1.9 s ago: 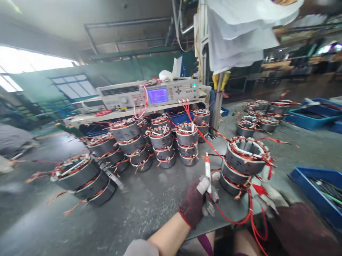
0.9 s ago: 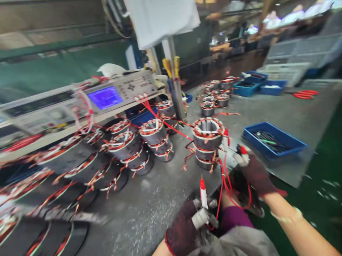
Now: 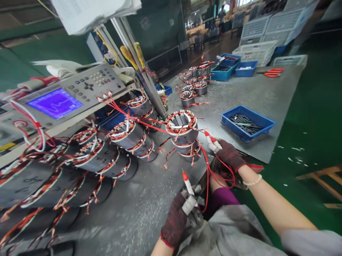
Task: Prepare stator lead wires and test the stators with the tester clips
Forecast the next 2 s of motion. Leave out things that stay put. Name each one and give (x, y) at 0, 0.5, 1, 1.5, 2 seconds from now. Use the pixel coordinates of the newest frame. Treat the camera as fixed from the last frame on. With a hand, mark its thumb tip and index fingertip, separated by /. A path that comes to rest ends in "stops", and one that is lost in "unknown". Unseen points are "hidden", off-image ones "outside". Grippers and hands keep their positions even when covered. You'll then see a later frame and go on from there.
red and white test clip: (188, 185) (190, 179) (216, 165) (213, 179) (189, 184)
red and white test clip: (211, 139) (212, 153) (221, 152) (220, 151) (213, 137)
red and white test clip: hidden hidden hidden (218, 153) (216, 138)
left hand: (199, 196)/(200, 191) (200, 192)/(201, 185) (229, 177)/(231, 174) (222, 193)/(226, 186) (200, 195)/(203, 187)
right hand: (211, 145)/(211, 141) (207, 158)/(210, 149) (215, 154)/(214, 147) (220, 157)/(217, 149) (214, 141)/(216, 138)

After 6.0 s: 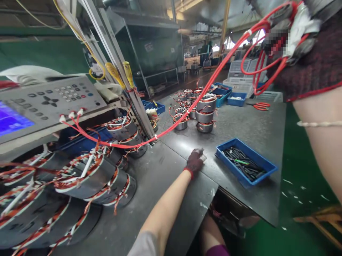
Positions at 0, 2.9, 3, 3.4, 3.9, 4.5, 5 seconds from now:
left hand: (206, 157)/(204, 149) outside outside outside outside unknown

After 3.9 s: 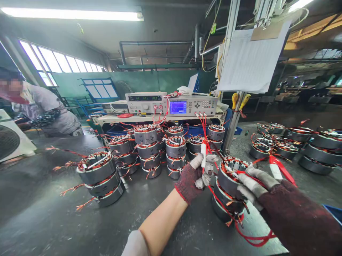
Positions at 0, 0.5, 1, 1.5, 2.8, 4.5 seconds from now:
red and white test clip: (204, 154) (205, 155) (206, 155) (221, 210) (205, 192) outside
red and white test clip: (247, 177) (246, 180) (246, 179) hidden (268, 208) (265, 187)
red and white test clip: (276, 169) (276, 169) (276, 169) (276, 169) (276, 169) (262, 178)
left hand: (204, 152)/(213, 160) (207, 155)/(216, 163) (207, 152)/(214, 162) (228, 232)/(231, 230) (211, 203)/(214, 206) outside
right hand: (252, 193)/(237, 177) (247, 202)/(235, 184) (248, 200)/(234, 184) unknown

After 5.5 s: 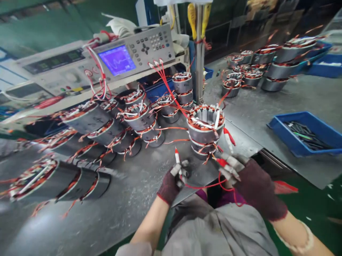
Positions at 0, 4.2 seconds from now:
red and white test clip: (177, 159) (223, 146)
red and white test clip: (224, 165) (229, 142)
red and white test clip: (228, 139) (227, 148)
left hand: (182, 164)/(187, 164) (181, 141)/(186, 142)
right hand: (225, 169)/(221, 155) (224, 149)/(223, 138)

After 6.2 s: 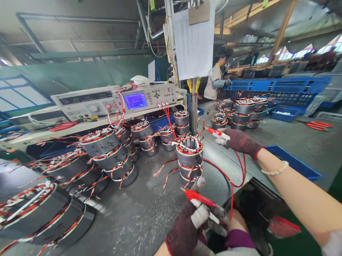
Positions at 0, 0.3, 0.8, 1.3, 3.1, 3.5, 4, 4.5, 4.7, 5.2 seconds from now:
red and white test clip: (199, 203) (196, 198) (195, 199) (190, 200) hidden (181, 157) (204, 120) (208, 121) stops
red and white test clip: hidden (214, 131) (217, 129) (216, 130) (223, 132) (219, 135) (217, 133) (221, 136) stops
red and white test clip: hidden hidden hidden hidden (214, 132) (214, 133) (222, 135) (228, 138) stops
left hand: (208, 212)/(212, 192) (206, 206)/(212, 191) (206, 210)/(213, 202) (210, 214)/(211, 200) unknown

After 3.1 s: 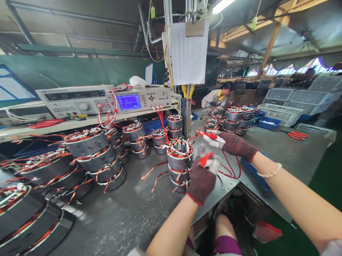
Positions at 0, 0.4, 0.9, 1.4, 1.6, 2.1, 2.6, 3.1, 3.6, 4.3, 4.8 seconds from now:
red and white test clip: hidden (169, 160) (195, 125) (199, 126) (199, 127) (200, 127) (200, 128) (198, 126) (200, 125) (202, 121) (155, 167)
red and white test clip: (213, 137) (209, 140) (207, 139) (210, 141) (209, 140) (209, 139) (210, 139) (210, 139) (210, 140) (209, 141) (224, 140)
red and white test clip: (204, 137) (204, 138) (212, 140) (217, 144) (216, 143) (216, 142) (216, 142) (217, 141) (216, 142) (214, 143) (208, 140)
right hand: (210, 143)/(205, 133) (206, 146)/(205, 132) (207, 143)/(206, 135) (214, 144)/(210, 137) (213, 144)/(210, 137) unknown

